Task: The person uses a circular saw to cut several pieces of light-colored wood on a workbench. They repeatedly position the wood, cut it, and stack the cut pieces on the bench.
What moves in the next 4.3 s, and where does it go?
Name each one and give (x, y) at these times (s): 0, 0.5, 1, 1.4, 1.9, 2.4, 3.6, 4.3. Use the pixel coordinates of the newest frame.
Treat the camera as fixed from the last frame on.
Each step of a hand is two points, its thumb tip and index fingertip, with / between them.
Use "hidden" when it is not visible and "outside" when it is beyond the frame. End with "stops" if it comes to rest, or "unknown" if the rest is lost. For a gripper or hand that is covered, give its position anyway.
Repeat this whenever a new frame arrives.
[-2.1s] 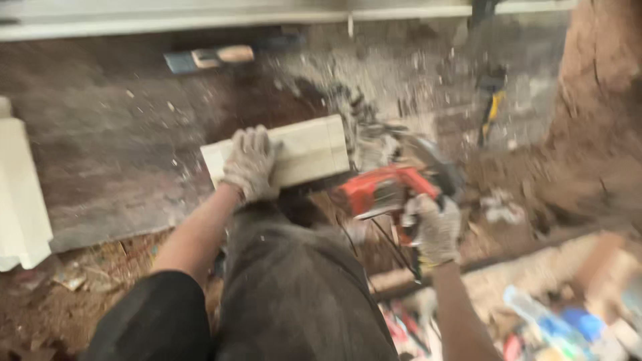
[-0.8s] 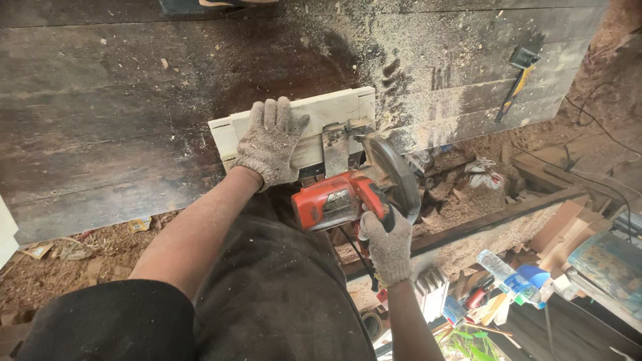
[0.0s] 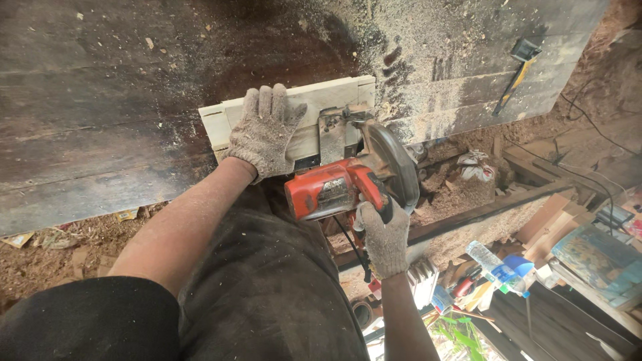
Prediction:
red circular saw: (354, 178) (355, 169) (353, 158) (353, 151) (352, 141) (353, 129) (407, 143) (446, 132)
left hand: (287, 161)/(300, 103) (287, 159)/(301, 103) (291, 159)/(298, 104) (288, 147)/(300, 107) (290, 144)/(300, 106) (295, 151)/(301, 108) (287, 155)/(296, 107) (281, 163)/(287, 99)
right hand: (364, 205)/(361, 201) (366, 198)/(362, 194) (363, 191)/(361, 187) (364, 185)/(363, 178) (364, 176)/(362, 171) (366, 162)/(365, 159) (413, 169)/(416, 165) (427, 140)/(436, 139)

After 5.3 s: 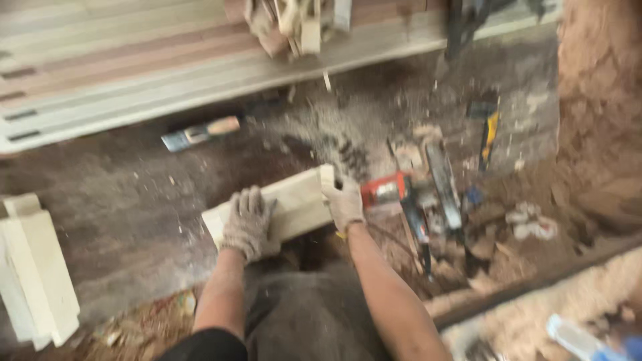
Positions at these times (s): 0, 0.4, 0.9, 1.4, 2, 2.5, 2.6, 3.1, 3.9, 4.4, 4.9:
red circular saw: (413, 189) (413, 189) (413, 189) (413, 189) (413, 189) (413, 189) (413, 189) (413, 189) (412, 192) (401, 219) (329, 257)
pair of pale notched wood boards: (274, 210) (276, 219) (269, 205) (257, 204) (269, 229) (276, 228) stops
left hand: (274, 245)/(271, 196) (274, 254)/(274, 203) (225, 234)/(207, 225) (201, 226)/(192, 209) (217, 261)/(211, 239) (287, 256)/(272, 207) (292, 250)/(284, 203) (292, 243)/(284, 212) (298, 243)/(282, 207) (282, 239)/(277, 208) (283, 233)/(282, 206)
right hand: (324, 183)/(329, 173) (334, 140)/(341, 134) (329, 196)/(336, 182) (321, 185)/(325, 169) (328, 215)/(324, 195) (327, 223)/(331, 214) (323, 222)/(331, 213) (324, 217)/(332, 209) (394, 204)/(408, 195) (409, 227)/(406, 231) (334, 279)/(340, 271)

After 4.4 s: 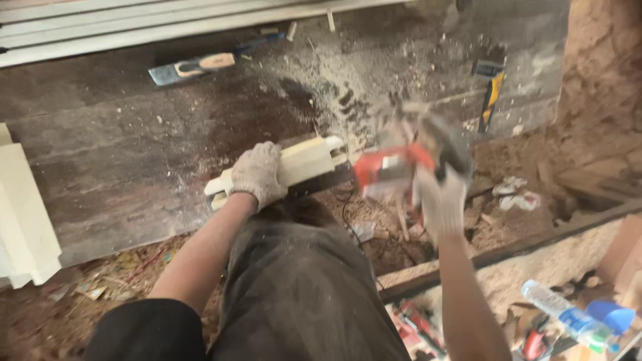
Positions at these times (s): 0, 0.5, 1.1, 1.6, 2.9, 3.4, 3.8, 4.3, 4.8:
red circular saw: (411, 160) (336, 200) (333, 186) (334, 185) (332, 171) (333, 164) (314, 129) (409, 163) (411, 128)
left hand: (283, 182)/(278, 150) (283, 178)/(283, 151) (287, 175)/(286, 148) (289, 178)/(286, 148) (284, 162)/(287, 149) (288, 162)/(289, 150) (293, 173)/(292, 152) (286, 174)/(283, 150) (286, 184)/(280, 152)
right hand: (420, 168)/(415, 174) (338, 220)/(343, 214) (337, 207)/(338, 204) (336, 207)/(337, 204) (329, 193)/(332, 188) (327, 183)/(330, 179) (306, 141)/(309, 140) (399, 176)/(404, 175) (394, 142)/(405, 139)

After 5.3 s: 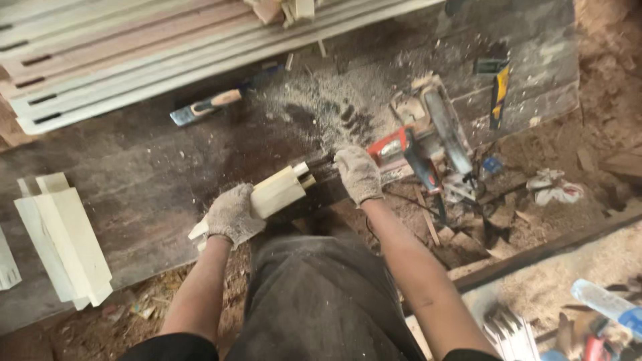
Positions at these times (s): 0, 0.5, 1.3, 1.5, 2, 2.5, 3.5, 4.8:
red circular saw: (421, 138) (421, 138) (421, 138) (421, 138) (421, 138) (421, 138) (421, 138) (350, 211)
pair of pale notched wood boards: (254, 205) (258, 208) (314, 163) (318, 158) (270, 186) (275, 186) (283, 188) (283, 183)
left hand: (261, 219)/(256, 194) (263, 220)/(256, 196) (307, 170)/(283, 152) (338, 177)/(302, 157) (286, 199)/(278, 159) (284, 195)/(280, 174) (295, 192)/(287, 175) (293, 193)/(290, 170)
right hand: (339, 165)/(339, 162) (338, 122)/(344, 122) (317, 209)/(337, 184) (310, 210)/(315, 197) (326, 183)/(332, 174) (322, 182)/(330, 177) (388, 178)/(393, 172) (342, 228)/(344, 229)

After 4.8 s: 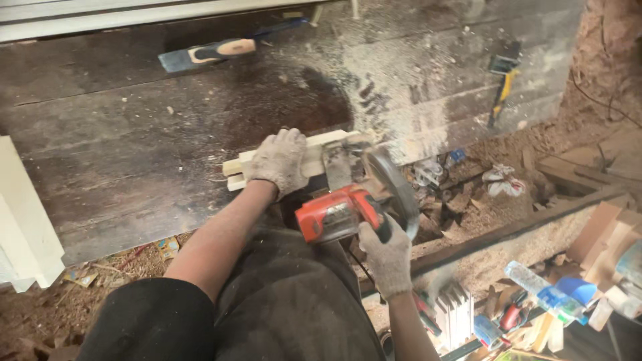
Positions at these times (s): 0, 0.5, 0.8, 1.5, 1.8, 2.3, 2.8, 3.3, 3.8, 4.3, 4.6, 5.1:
red circular saw: (361, 199) (363, 198) (359, 190) (357, 189) (356, 189) (355, 184) (353, 178) (353, 177) (352, 171) (339, 136) (394, 174) (450, 137)
pair of pale notched wood boards: (291, 159) (292, 160) (291, 158) (290, 160) (289, 162) (289, 162) (288, 163) (289, 163) (290, 161) (284, 166) (301, 161) (314, 168)
left hand: (302, 174)/(301, 145) (305, 175)/(303, 142) (306, 174)/(303, 141) (308, 177)/(304, 141) (308, 178)/(303, 142) (302, 165)/(302, 142) (299, 163)/(301, 144) (299, 160)/(301, 142) (300, 163)/(303, 145) (304, 172)/(305, 144) (310, 168)/(306, 142) (319, 182)/(316, 150)
right hand: (365, 224)/(365, 223) (367, 218)/(364, 216) (365, 214)/(363, 214) (363, 213)/(363, 211) (362, 212)/(362, 207) (360, 207)/(360, 203) (359, 202)/(360, 193) (358, 201)/(358, 192) (357, 196)/(358, 187) (343, 153)/(344, 151) (404, 200)/(407, 186) (439, 156)/(452, 149)

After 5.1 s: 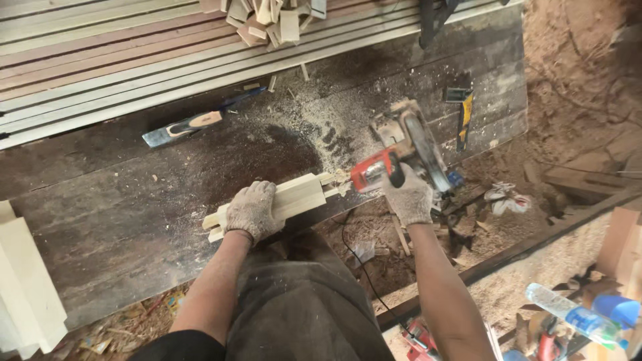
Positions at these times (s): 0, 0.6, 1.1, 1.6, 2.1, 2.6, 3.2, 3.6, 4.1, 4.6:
red circular saw: (401, 158) (388, 152) stops
pair of pale notched wood boards: (271, 206) (255, 220) (229, 229) (227, 231) (192, 255) (52, 327) (74, 257) (75, 263) stops
left hand: (280, 218)/(274, 190) (267, 231)/(256, 205) (240, 248)/(225, 214) (240, 247)/(224, 216) (210, 269)/(175, 255) (89, 346)/(64, 352) (67, 268)/(49, 268) outside/(2, 330) outside (36, 324)/(9, 328)
right hand: (386, 176)/(398, 168) (312, 191)/(303, 178) (290, 194)/(284, 183) (285, 179)/(285, 176) (281, 183)/(285, 177) (329, 40)/(333, 33) (233, 225)/(234, 212) outside/(4, 202) outside (58, 192)/(77, 156)

